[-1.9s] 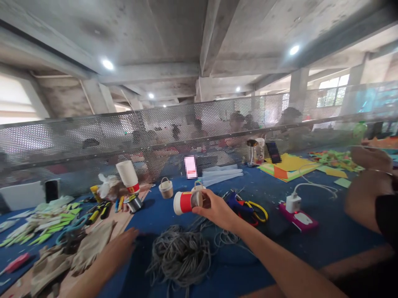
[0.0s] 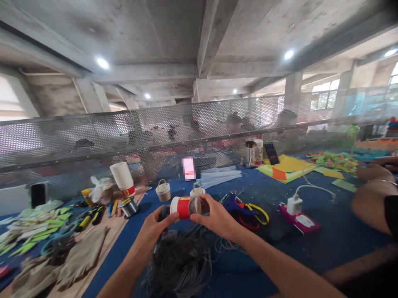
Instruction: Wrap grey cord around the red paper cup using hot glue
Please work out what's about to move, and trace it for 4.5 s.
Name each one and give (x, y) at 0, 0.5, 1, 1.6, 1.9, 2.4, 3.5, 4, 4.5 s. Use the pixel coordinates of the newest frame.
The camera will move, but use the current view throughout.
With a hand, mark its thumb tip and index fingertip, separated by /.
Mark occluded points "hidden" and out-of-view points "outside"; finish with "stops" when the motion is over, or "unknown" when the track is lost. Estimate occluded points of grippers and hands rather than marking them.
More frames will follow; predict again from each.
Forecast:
red paper cup: (185, 207) (175, 196) (191, 196) (178, 204) (181, 205) (183, 208) stops
light blue pen: (164, 214) (160, 219) (176, 214) (191, 210) (210, 196) (209, 204) (208, 204) (207, 206) (211, 202)
left hand: (178, 212)/(175, 214) (174, 206)/(168, 208) (190, 208)/(187, 210) (174, 204)/(176, 206) (178, 204)/(179, 203) (183, 206)/(181, 206) (186, 208)/(183, 207) stops
right hand: (192, 218)/(195, 199) (195, 211)/(196, 205) (187, 235)/(188, 219) (197, 219)/(193, 209) (208, 193)/(211, 194) (204, 200)/(205, 207) (202, 201)/(203, 209) (201, 205)/(203, 213) (205, 197)/(207, 205)

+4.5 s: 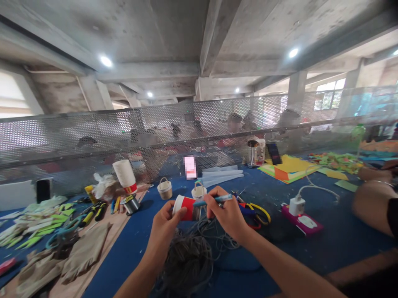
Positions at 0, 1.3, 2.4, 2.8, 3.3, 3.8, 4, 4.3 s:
light blue pen: (213, 200) (213, 200) (212, 204) (210, 207) stops
right hand: (207, 195)/(208, 203) (208, 195)/(209, 203) (205, 201)/(206, 209) (204, 202)/(205, 210) (203, 205)/(205, 212) stops

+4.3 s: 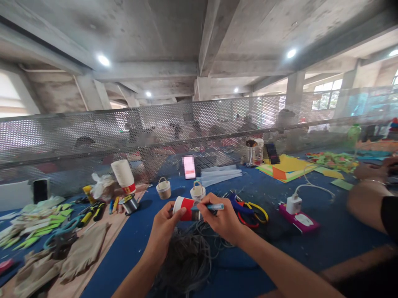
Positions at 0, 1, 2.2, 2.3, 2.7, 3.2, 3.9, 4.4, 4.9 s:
light blue pen: (207, 208) (217, 192) hidden hidden hidden hidden hidden hidden hidden
left hand: (187, 207)/(185, 206) (185, 207)/(185, 207) (185, 208)/(183, 208) (185, 208)/(183, 207) (185, 207)/(189, 198) (183, 204)/(186, 198) (195, 214)/(190, 206) (196, 214)/(192, 209) (197, 218)/(193, 212)
right hand: (201, 207)/(201, 211) (209, 191)/(207, 191) (206, 191)/(198, 196) (202, 195)/(196, 200) (200, 200)/(196, 195) (198, 203)/(200, 207) (200, 201)/(200, 203) stops

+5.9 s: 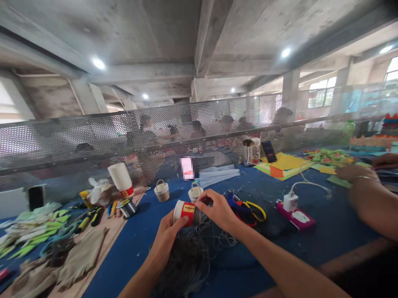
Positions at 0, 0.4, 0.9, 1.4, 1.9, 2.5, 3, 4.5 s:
red paper cup: (187, 214) (187, 214) (184, 212) (183, 211) (181, 208) (182, 209) (180, 209) (176, 207)
blue hot glue gun: (236, 205) (236, 205) (236, 205) (236, 205) (236, 205) (235, 200) (199, 182) (203, 211)
left hand: (190, 214)/(192, 212) (193, 216)/(193, 210) (194, 217)/(191, 212) (194, 217)/(189, 210) (191, 214)/(185, 209) (191, 215)/(186, 210) (190, 214)/(186, 210) (185, 212)/(181, 209)
right hand: (199, 203)/(199, 203) (199, 202)/(199, 203) (201, 205)/(199, 206) (199, 206)/(199, 210) (240, 202)/(240, 201) (243, 201)/(243, 198) (218, 192)/(220, 198) (206, 221)/(211, 221)

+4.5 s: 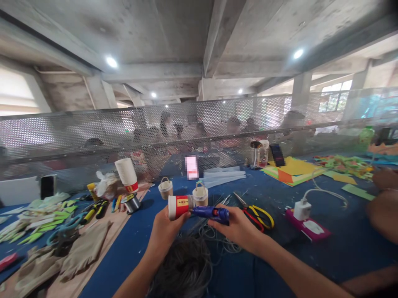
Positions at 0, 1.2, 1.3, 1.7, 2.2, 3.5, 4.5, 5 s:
blue hot glue gun: (213, 214) (214, 213) (214, 213) (214, 213) (216, 212) (219, 210) (221, 206) (221, 204)
right hand: (211, 223)/(216, 223) (210, 223)/(219, 224) (210, 223)/(220, 224) (211, 221)/(219, 224) (212, 220)/(221, 223) (215, 216)/(226, 220) (215, 213)/(221, 215) (215, 211)/(217, 210)

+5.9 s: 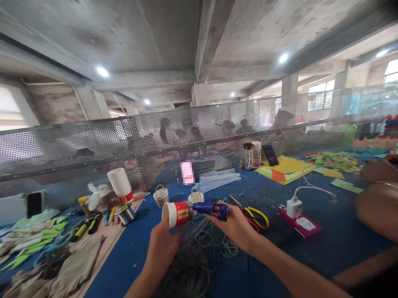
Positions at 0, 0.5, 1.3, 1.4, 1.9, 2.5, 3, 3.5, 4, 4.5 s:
red paper cup: (178, 214) (177, 213) (176, 212) (176, 212) (176, 213) (177, 214) (178, 215) (179, 216) (187, 222) (192, 227)
blue hot glue gun: (211, 209) (211, 212) (208, 217) (209, 215) (218, 199) (229, 209) (232, 211) (237, 212) stops
left hand: (186, 221)/(183, 217) (185, 220)/(182, 216) (184, 218)/(180, 215) (185, 217)/(180, 215) (185, 218)/(181, 214) (187, 219)/(182, 214) (188, 220)/(184, 215) (189, 221)/(185, 216) (195, 230)/(192, 226) (200, 238)/(198, 232)
right hand: (210, 216)/(213, 216) (210, 219)/(214, 219) (208, 225)/(215, 226) (207, 222)/(211, 223) (223, 209)/(221, 201) (239, 216)/(235, 207) (237, 218)/(238, 209) (198, 239)/(196, 227) (207, 214)/(207, 217) (208, 213)/(206, 215)

